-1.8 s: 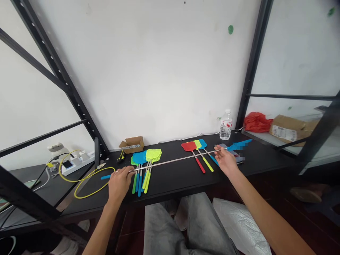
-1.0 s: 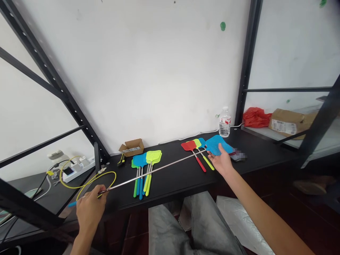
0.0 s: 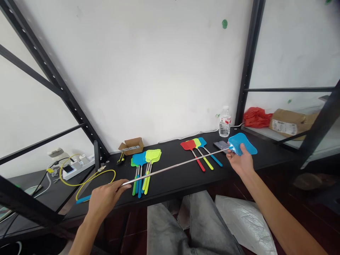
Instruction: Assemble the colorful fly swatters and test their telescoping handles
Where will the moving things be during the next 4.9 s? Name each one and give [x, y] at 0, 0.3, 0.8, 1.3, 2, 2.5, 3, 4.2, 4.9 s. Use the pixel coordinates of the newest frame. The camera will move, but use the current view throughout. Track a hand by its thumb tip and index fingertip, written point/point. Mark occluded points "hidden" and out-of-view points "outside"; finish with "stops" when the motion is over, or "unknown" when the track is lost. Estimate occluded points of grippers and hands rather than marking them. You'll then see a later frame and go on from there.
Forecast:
blue telescoping fly swatter: [173, 166] [179, 166] [184, 166] [192, 164] [205, 163] [207, 161] [207, 160] [184, 148] [184, 152]
left hand: [130, 186]/[129, 182] [152, 178]/[148, 179] [163, 177]/[156, 180] [185, 172]/[176, 175] [176, 181]/[171, 184] [181, 179]/[175, 182] [192, 176]/[186, 177] [185, 158]/[181, 152] [162, 169]/[158, 168]
right hand: [238, 143]/[232, 144] [232, 145]/[224, 147] [233, 145]/[225, 148] [221, 150]/[211, 154] [238, 144]/[230, 148] [239, 145]/[230, 148] [224, 148]/[216, 152] [218, 149]/[212, 149] [213, 150]/[208, 152]

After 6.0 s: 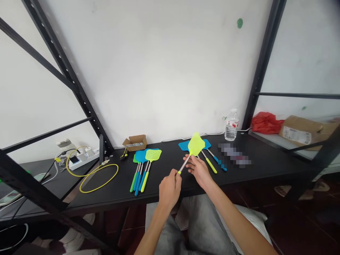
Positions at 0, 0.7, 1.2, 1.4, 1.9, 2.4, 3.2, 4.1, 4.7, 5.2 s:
neon yellow telescoping fly swatter: [187, 160] [180, 164] [177, 164] [182, 160] [177, 160] [174, 164] [188, 158] [183, 153] [188, 151] [179, 150]
left hand: [178, 175]/[179, 179] [184, 166]/[185, 176] [181, 166]/[183, 177] [185, 170]/[185, 181] [181, 170]/[183, 181] [182, 169]/[185, 179] [187, 175]/[189, 185] [185, 172]/[186, 182] [186, 174]/[187, 184] [183, 171]/[185, 180]
right hand: [190, 155]/[186, 156] [182, 154]/[180, 158] [181, 149]/[181, 153] [190, 137]/[190, 142] [186, 140]/[184, 143] [182, 153]/[182, 158] [204, 133]/[203, 136] [188, 153]/[188, 158] [198, 138]/[198, 141] [183, 158]/[181, 161]

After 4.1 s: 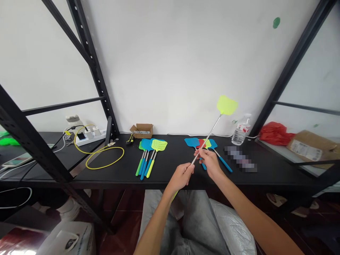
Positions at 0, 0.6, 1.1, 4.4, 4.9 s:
neon yellow telescoping fly swatter: [203, 145] [210, 143] [199, 141] [167, 161] [175, 161]
right hand: [200, 147]/[197, 152] [212, 134]/[210, 138] [193, 151]/[189, 155] [236, 152]/[234, 150] [241, 153]/[239, 149]

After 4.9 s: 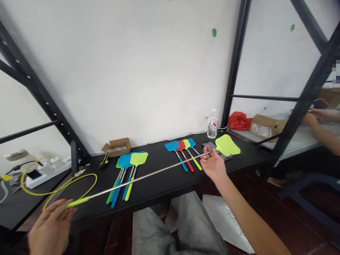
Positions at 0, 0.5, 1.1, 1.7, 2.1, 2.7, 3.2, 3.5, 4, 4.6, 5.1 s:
neon yellow telescoping fly swatter: [154, 174] [207, 160] [191, 161] [177, 166] [172, 171] [176, 169] [178, 169] [183, 171] [186, 172] [188, 174] [189, 174]
right hand: [212, 149]/[210, 146] [243, 144]/[242, 142] [231, 145]/[229, 142] [237, 144]/[234, 143] [236, 146]/[227, 145] [216, 148]/[208, 152] [212, 150]/[204, 155] [202, 155]/[193, 161] [204, 158]/[193, 164] [195, 165]/[184, 174] [195, 165]/[184, 174]

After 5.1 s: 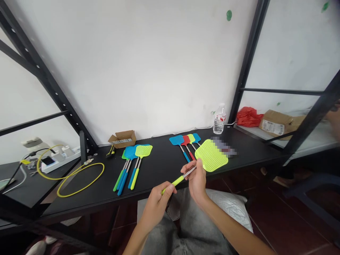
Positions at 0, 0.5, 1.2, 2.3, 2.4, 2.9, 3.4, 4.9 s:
neon yellow telescoping fly swatter: [194, 168] [171, 157] [175, 149] stops
neon yellow telescoping fly swatter: [139, 163] [139, 163] [139, 163] [139, 163] [139, 163] [137, 163] [148, 153] [183, 158]
left hand: [172, 186]/[175, 196] [175, 184]/[178, 183] [179, 192]/[180, 197] [154, 178]/[153, 183] [141, 177]/[138, 178] [133, 181]/[129, 184] [140, 174]/[141, 176] [176, 168]/[174, 175]
right hand: [201, 159]/[189, 168] [170, 172]/[163, 179] [178, 157]/[177, 158] [179, 164]/[181, 165] [181, 169]/[183, 175] [179, 171]/[185, 179] [180, 167]/[176, 167] [183, 154]/[178, 161]

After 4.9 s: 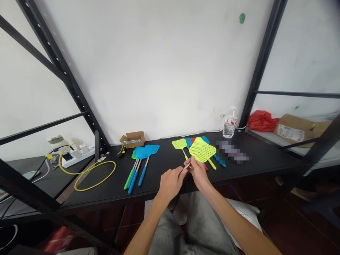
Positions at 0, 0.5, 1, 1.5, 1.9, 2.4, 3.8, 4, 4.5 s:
neon yellow telescoping fly swatter: [192, 161] [195, 162] [195, 163] [201, 163] [203, 160] [204, 159] [209, 158] [207, 161] [199, 164]
left hand: [185, 170]/[183, 177] [174, 178]/[170, 183] [170, 178]/[168, 181] [172, 180]/[169, 184] [170, 179]/[167, 182] [169, 177]/[168, 177] [164, 178]/[165, 174] [163, 177]/[164, 174] [165, 177]/[165, 177]
right hand: [192, 156]/[187, 163] [210, 147]/[207, 153] [208, 154]/[203, 156] [190, 166]/[186, 170] [199, 158]/[195, 163] [206, 155]/[202, 158] [200, 158]/[197, 162] [198, 160]/[195, 163] [195, 162]/[192, 165]

